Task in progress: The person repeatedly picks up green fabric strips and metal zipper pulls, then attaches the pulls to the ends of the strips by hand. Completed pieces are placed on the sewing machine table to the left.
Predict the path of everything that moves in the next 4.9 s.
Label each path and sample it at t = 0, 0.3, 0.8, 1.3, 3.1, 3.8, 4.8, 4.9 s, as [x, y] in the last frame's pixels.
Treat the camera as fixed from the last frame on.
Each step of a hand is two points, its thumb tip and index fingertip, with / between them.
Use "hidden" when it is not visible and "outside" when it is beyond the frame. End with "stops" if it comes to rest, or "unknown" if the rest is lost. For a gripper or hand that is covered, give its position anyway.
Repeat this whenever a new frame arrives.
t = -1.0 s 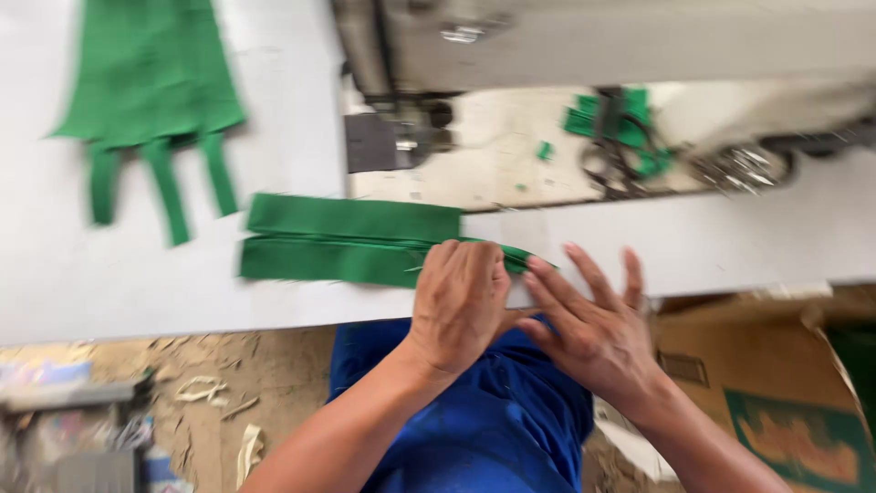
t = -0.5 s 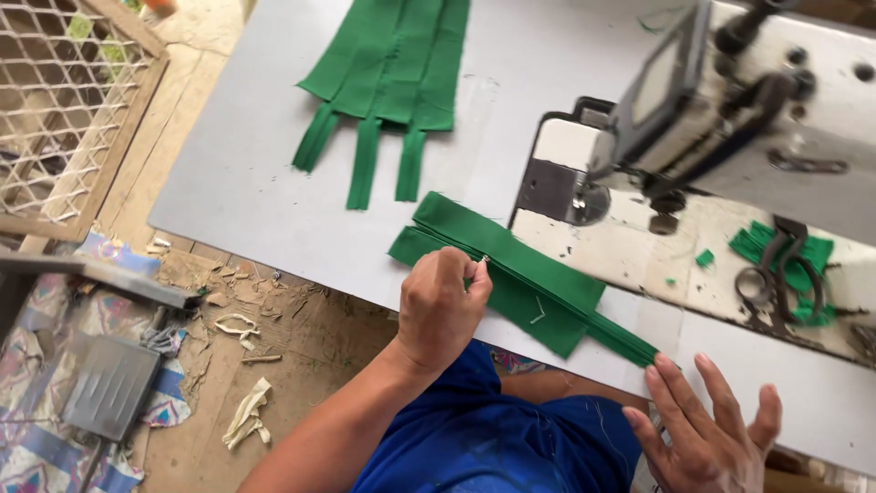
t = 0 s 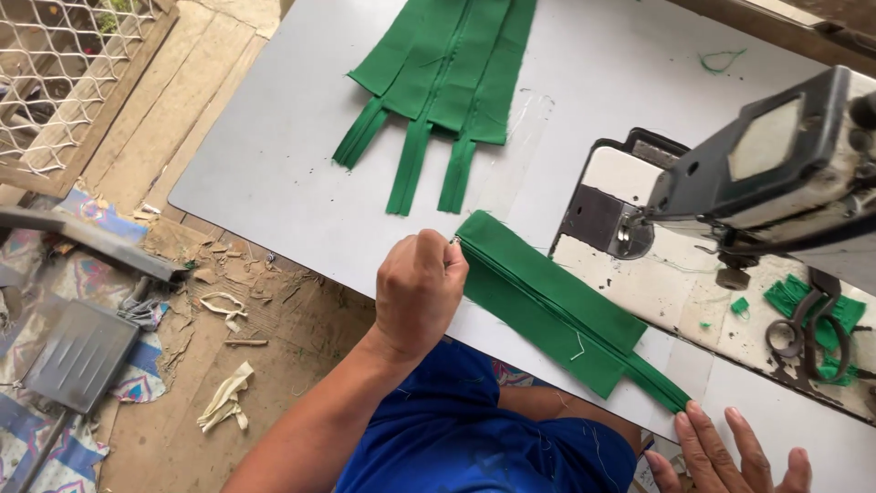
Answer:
green fabric zipper strip: [550, 308] [557, 310] [553, 323] [508, 73] hidden [504, 86] stops
green fabric zipper strip: hidden hidden hidden hidden outside [609, 324] [588, 291] [566, 273]
left hand: [429, 246]/[434, 267] [471, 277]/[455, 266] [468, 265]/[460, 251] outside [588, 298]/[606, 278] [515, 383]/[504, 330] [541, 356]/[522, 273] [560, 378]/[560, 290]
right hand: [656, 453]/[680, 419] [653, 457]/[684, 415] [668, 440]/[669, 435] [477, 208]/[474, 201] outside [657, 328]/[663, 314] [492, 283]/[489, 261] [469, 296]/[468, 257]

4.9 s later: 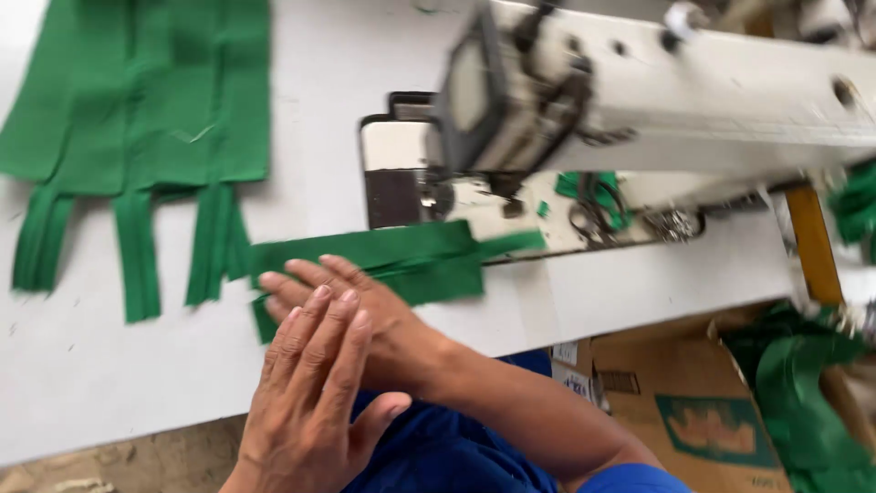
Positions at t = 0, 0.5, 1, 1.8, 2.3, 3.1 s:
green fabric zipper strip: [383, 270] [363, 288] [360, 273] [369, 276] [355, 286] [349, 287]
left hand: [404, 400]/[360, 315] [418, 341]/[409, 287] [494, 257]/[487, 251] [535, 262]/[546, 266] [541, 260]/[549, 262] [539, 260]/[547, 256]
right hand: [300, 352]/[276, 311] [666, 264]/[674, 252] [669, 242]/[673, 236] [551, 267]/[551, 253] [561, 264]/[562, 254] [561, 255]/[560, 250]

